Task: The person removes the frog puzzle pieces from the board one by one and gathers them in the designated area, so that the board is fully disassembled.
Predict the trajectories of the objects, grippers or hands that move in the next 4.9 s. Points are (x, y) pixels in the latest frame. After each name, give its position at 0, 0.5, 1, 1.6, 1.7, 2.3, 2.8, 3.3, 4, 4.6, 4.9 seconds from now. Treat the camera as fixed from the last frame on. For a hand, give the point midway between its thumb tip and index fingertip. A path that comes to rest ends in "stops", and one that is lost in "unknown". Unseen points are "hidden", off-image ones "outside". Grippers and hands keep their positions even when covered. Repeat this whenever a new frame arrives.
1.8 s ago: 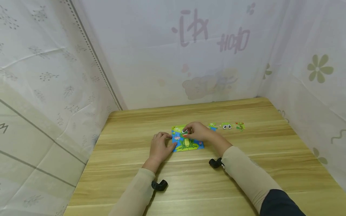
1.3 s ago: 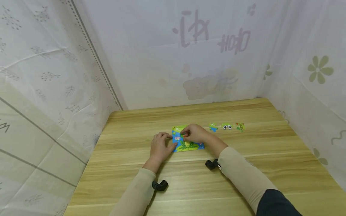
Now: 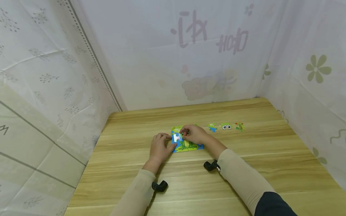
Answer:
blue puzzle piece with pink lotus: (177, 137) (177, 138) (177, 138) (180, 136) (182, 135) (197, 132) (210, 138) (216, 138) stops
right hand: (178, 137) (177, 137) (178, 137) (180, 135) (181, 134) (196, 131) (210, 137) (216, 137) (217, 138) (216, 136) (209, 134)

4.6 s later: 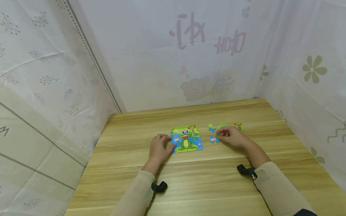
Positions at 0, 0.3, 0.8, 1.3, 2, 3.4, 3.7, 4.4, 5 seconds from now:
frog mouth puzzle piece: (185, 139) (185, 139) (185, 139) (185, 138) (185, 138) (187, 138) (187, 138) (201, 136) (217, 136)
right hand: (215, 137) (208, 135) (190, 134) (184, 138) (184, 138) (186, 135) (186, 135) (199, 134) (217, 135)

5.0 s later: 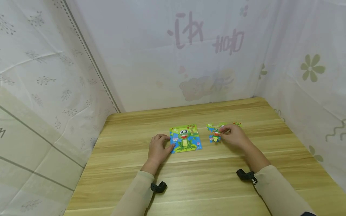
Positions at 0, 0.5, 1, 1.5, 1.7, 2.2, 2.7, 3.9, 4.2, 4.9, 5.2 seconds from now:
frog mouth puzzle piece: (216, 136) (226, 136) stops
left hand: (169, 143) (169, 143) (169, 143) (168, 143) (168, 142) (169, 143) (169, 143) (169, 142) (175, 142) (179, 142) (179, 142)
right hand: (216, 134) (227, 134) (229, 136) (228, 135) (228, 135) (228, 135) (221, 133) (192, 137) stops

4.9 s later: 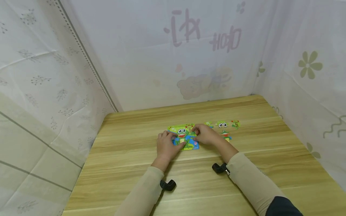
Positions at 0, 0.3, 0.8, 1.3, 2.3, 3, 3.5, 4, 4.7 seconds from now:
blue puzzle piece with green leaves: (191, 136) (191, 136) (191, 136) (191, 136) (189, 136) (191, 136) (194, 136) (209, 133) (229, 131)
right hand: (189, 137) (189, 136) (189, 134) (189, 134) (189, 133) (189, 133) (193, 131) (209, 129) (230, 129)

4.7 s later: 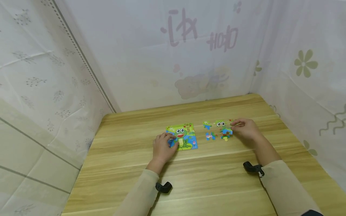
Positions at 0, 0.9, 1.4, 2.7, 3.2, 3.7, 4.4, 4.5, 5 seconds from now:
blue puzzle piece with green leaves: (227, 130) (239, 135) stops
left hand: (173, 141) (167, 144) (167, 145) (168, 147) (168, 147) (167, 147) (166, 147) stops
right hand: (229, 128) (240, 131) (239, 132) (230, 131) (206, 132) (185, 139) (173, 146) stops

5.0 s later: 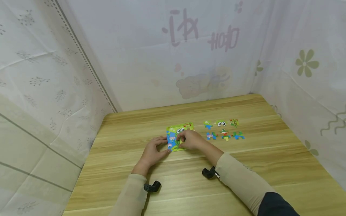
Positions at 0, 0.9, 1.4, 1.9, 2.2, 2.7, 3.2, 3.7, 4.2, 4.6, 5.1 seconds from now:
blue and green lily pad puzzle piece: (175, 146) (174, 146) (174, 145) (174, 145) (174, 145) (174, 145) (174, 145) (175, 144) (176, 144) (178, 143) (190, 140)
right hand: (174, 145) (175, 143) (175, 143) (175, 143) (176, 142) (176, 141) (175, 142) (175, 141) (177, 142) (178, 141) (190, 140)

